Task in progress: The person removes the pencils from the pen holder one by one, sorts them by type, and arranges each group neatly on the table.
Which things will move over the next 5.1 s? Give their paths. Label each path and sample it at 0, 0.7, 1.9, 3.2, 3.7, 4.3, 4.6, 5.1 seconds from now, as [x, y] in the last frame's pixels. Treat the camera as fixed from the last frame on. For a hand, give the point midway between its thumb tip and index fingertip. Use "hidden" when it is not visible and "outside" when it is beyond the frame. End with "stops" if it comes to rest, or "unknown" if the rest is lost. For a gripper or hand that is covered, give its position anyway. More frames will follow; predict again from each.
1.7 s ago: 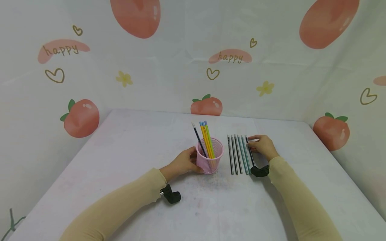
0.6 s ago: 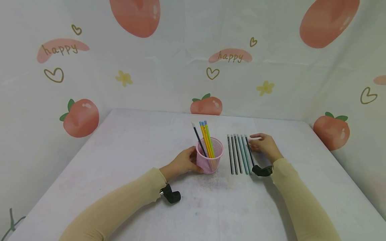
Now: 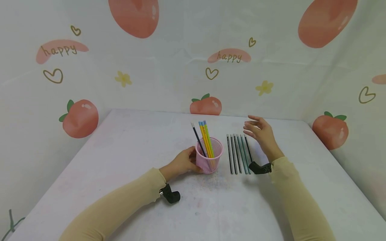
black pencil with white eraser: [200, 145] [200, 145] [200, 145] [198, 148] [203, 142] [218, 128] [229, 120] [247, 115]
right hand: [245, 121] [221, 122] [198, 137] [195, 147] [199, 140] [216, 122] [229, 114] [250, 105]

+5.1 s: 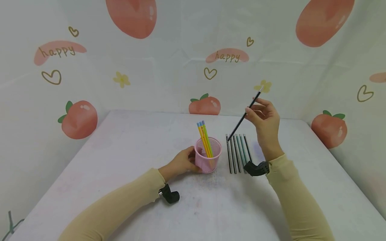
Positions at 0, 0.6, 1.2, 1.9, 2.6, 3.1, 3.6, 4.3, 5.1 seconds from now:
black pencil with white eraser: [245, 114] [253, 122] [255, 134] [257, 145] [258, 151] stops
right hand: [248, 104] [254, 112] [257, 123] [256, 134] [255, 140] [254, 142] stops

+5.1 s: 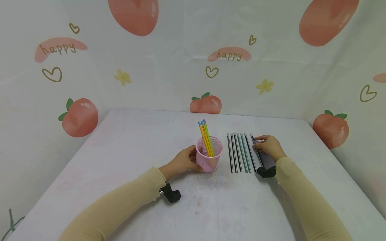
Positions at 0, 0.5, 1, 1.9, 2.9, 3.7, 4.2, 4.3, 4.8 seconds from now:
right hand: [254, 143] [254, 143] [255, 143] [249, 130] [214, 129] [206, 135] [206, 136] [207, 136] [213, 129]

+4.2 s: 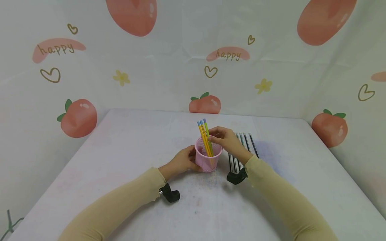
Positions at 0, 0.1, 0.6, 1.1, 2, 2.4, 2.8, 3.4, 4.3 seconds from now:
lime green pencil: [209, 141] [210, 141] [213, 135] [223, 125] [253, 118] [260, 128] [263, 138] [265, 148] [264, 152]
right hand: [205, 136] [206, 135] [212, 129] [224, 118] [255, 108] [261, 117] [263, 125] [261, 137] [260, 145]

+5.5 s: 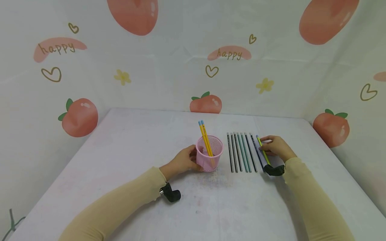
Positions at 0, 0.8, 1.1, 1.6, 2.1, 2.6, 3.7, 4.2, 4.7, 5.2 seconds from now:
yellow pencil with blue eraser: [208, 143] [208, 143] [208, 143] [208, 143] [208, 143] [208, 143] [208, 143] [210, 141] [214, 134] [225, 121]
right hand: [259, 146] [260, 145] [260, 145] [253, 132] [225, 125] [212, 125] [203, 135] [205, 133] [212, 125] [225, 111]

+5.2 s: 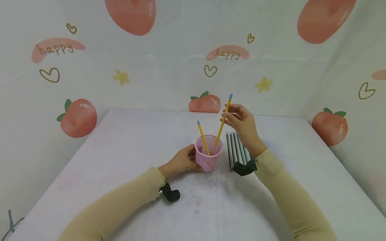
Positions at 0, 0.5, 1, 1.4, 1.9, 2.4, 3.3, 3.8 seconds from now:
yellow pencil with blue eraser: [223, 120] [246, 108] [259, 112] [266, 120] [268, 133] [272, 145] [270, 152] [270, 153]
right hand: [224, 110] [248, 99] [260, 104] [266, 111] [268, 119] [268, 133] [266, 143] [265, 144]

